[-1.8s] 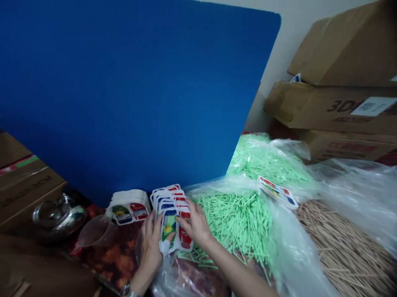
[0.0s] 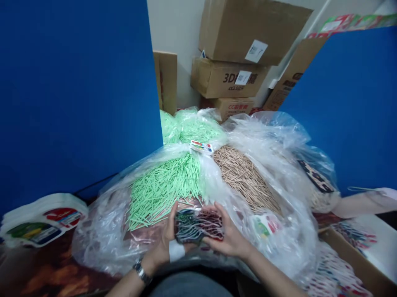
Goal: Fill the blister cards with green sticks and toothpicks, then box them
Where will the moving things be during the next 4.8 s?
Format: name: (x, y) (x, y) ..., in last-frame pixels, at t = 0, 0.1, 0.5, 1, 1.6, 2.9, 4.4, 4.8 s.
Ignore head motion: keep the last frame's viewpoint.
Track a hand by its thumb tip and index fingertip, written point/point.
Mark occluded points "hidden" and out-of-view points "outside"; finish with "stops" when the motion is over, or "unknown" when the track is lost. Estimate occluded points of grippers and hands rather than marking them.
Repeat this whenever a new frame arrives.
stack of filled printed cards: (198, 225) (201, 232) (206, 231) (203, 235) (195, 236) (193, 237) (189, 237) (188, 237)
left hand: (191, 244)/(173, 203) (192, 247)/(177, 206) (190, 246)/(186, 212) (186, 250)/(189, 219) (187, 251)/(190, 223) stops
right hand: (207, 240)/(213, 205) (207, 246)/(217, 205) (210, 243)/(224, 209) (208, 245)/(223, 212) (207, 254)/(198, 231) (204, 248)/(198, 231) (193, 250)/(186, 232) (198, 255)/(184, 249)

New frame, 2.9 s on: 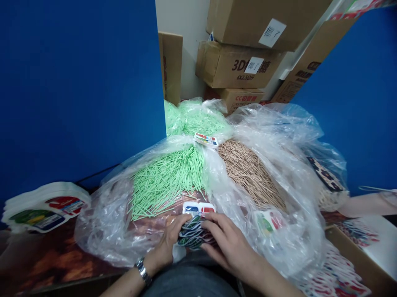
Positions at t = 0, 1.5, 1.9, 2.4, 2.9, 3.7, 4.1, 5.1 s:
right hand: (208, 242)/(202, 225) (197, 243)/(190, 225) (201, 248)/(188, 242) (191, 249)/(186, 236) (202, 246)/(192, 233) (198, 245)/(191, 231) (206, 255)/(197, 225) (206, 248)/(213, 208)

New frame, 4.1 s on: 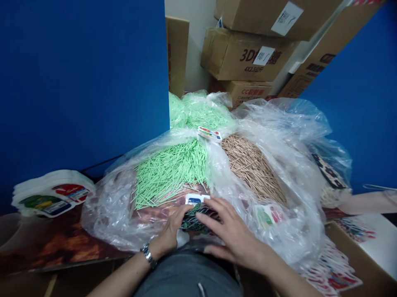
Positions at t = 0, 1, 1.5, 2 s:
stack of filled printed cards: (198, 219) (205, 216) (267, 256) outside
right hand: (208, 243)/(200, 214) (208, 237)/(216, 200) unknown

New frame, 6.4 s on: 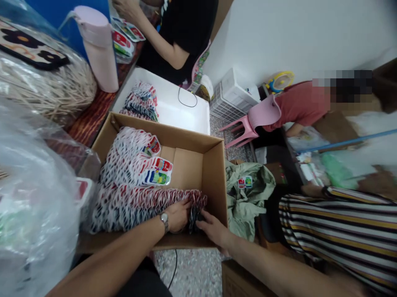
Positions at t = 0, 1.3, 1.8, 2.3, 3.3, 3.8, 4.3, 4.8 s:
stack of filled printed cards: (195, 211) (193, 216) (200, 215) (196, 221) (196, 221) (199, 216) stops
right hand: (194, 221)/(194, 210) (197, 216)/(184, 209) (192, 211)/(192, 220) (180, 173)/(179, 181) (154, 179)/(153, 160) (190, 198)/(185, 183) (187, 189)/(185, 181) (186, 206)/(186, 182)

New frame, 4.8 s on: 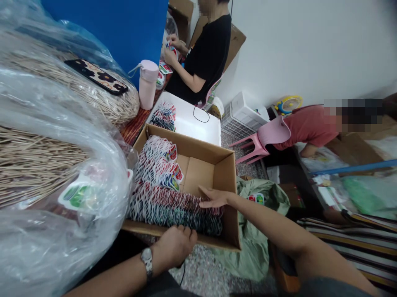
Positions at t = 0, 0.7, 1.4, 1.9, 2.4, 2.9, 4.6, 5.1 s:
left hand: (187, 244)/(193, 235) (179, 245)/(187, 235) outside outside outside unknown
right hand: (198, 207)/(198, 187) (194, 205)/(195, 197) outside outside outside unknown

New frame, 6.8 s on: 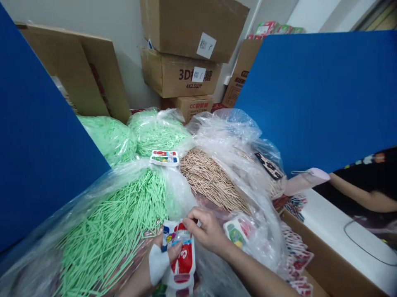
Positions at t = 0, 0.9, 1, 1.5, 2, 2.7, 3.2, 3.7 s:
red and green printed card: (179, 247) (172, 243) (172, 242) (175, 246) (187, 206) (197, 198) (205, 223) (202, 190)
bunch of brown sticks: hidden (225, 195) (225, 194) (222, 194) (222, 201) (216, 190) (207, 185) hidden
right hand: (185, 219)/(189, 228) (219, 198)/(218, 198) (220, 196)/(217, 197) (222, 193)/(220, 194) (216, 190)/(216, 197) (212, 181)/(208, 182) (202, 182)/(202, 186) (204, 195)/(201, 193)

